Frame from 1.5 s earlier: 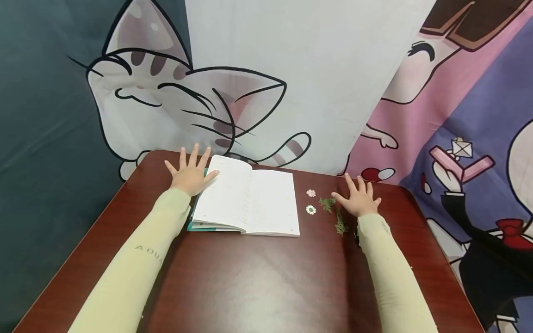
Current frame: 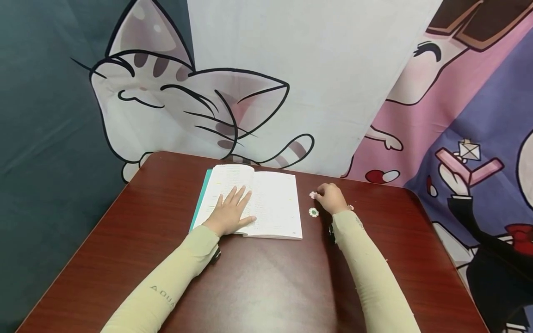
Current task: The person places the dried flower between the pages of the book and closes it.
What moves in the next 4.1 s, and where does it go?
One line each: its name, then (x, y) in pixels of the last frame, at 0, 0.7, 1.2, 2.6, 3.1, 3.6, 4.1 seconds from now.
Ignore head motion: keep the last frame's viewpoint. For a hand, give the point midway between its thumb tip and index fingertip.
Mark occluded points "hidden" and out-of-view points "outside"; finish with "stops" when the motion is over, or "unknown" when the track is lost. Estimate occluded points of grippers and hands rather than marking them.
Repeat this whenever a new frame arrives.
pink dried flower: (313, 194) (312, 194) (309, 190) (268, 194) stops
right hand: (317, 194) (316, 195) (312, 191) (272, 194) (270, 195) (272, 193) (281, 191)

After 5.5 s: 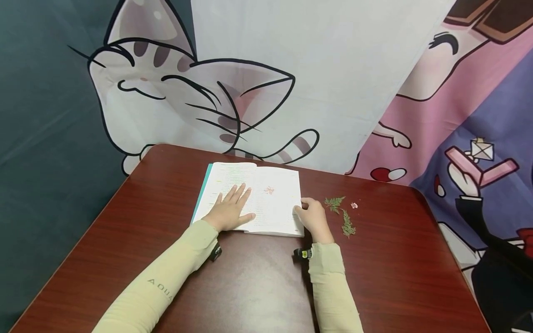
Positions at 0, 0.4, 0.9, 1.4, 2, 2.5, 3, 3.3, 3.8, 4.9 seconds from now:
right hand: (299, 204) (300, 202) (302, 199) (301, 199) (302, 196) (296, 192) (277, 194) (270, 195) (263, 185) (247, 194)

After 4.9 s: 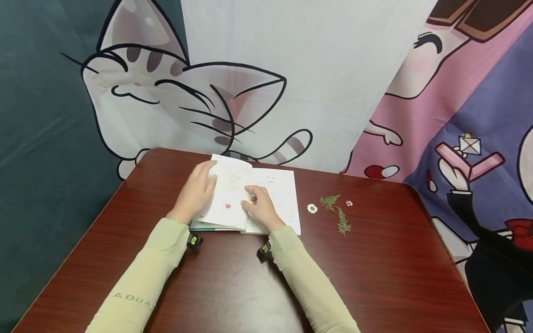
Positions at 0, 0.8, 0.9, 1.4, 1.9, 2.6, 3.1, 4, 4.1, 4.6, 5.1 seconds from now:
white dried daisy: (312, 208) (312, 208) (312, 208) (312, 208) (312, 208) (312, 208) (311, 208) (311, 208) (311, 207) (310, 203) (305, 198)
left hand: (214, 168) (235, 202) (235, 203) unknown
right hand: (242, 195) (243, 196) (244, 196) (257, 189) (288, 186) (314, 198) (313, 207) (314, 211) (314, 211) (312, 206) (307, 200)

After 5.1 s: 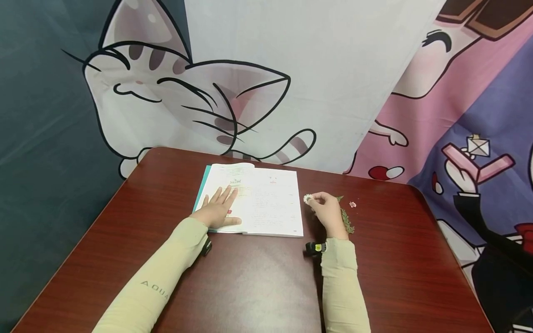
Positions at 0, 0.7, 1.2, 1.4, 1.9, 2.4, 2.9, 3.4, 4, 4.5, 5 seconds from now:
white dried daisy: (308, 199) (294, 196) (280, 197) (275, 196) (271, 194) (268, 193) stops
right hand: (310, 200) (294, 196) (281, 198) (276, 196) (273, 195) (271, 194) (274, 193) (291, 197) (297, 201) (298, 198) (299, 193)

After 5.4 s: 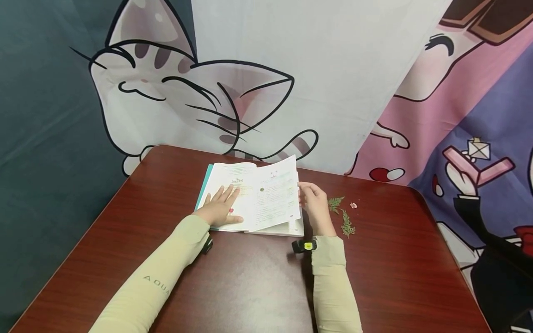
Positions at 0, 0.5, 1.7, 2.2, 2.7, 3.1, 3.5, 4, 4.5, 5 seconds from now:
right hand: (298, 186) (269, 194) (248, 204) (248, 204) (249, 204) (251, 206) (263, 202) (299, 193) (323, 199) (347, 215)

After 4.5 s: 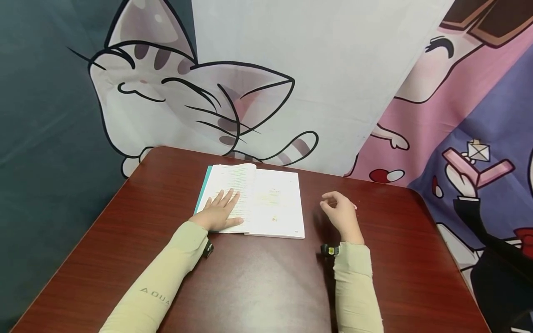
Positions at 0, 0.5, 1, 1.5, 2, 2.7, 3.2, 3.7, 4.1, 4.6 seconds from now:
slender green fern sprig: (347, 225) (347, 225) (346, 224) (346, 223) (345, 223) (340, 213) (327, 203) (309, 193) (294, 190) (278, 188)
right hand: (324, 201) (348, 216) (350, 232) (350, 233) (349, 232) (345, 221) (330, 209) (310, 198) (296, 195) (280, 191)

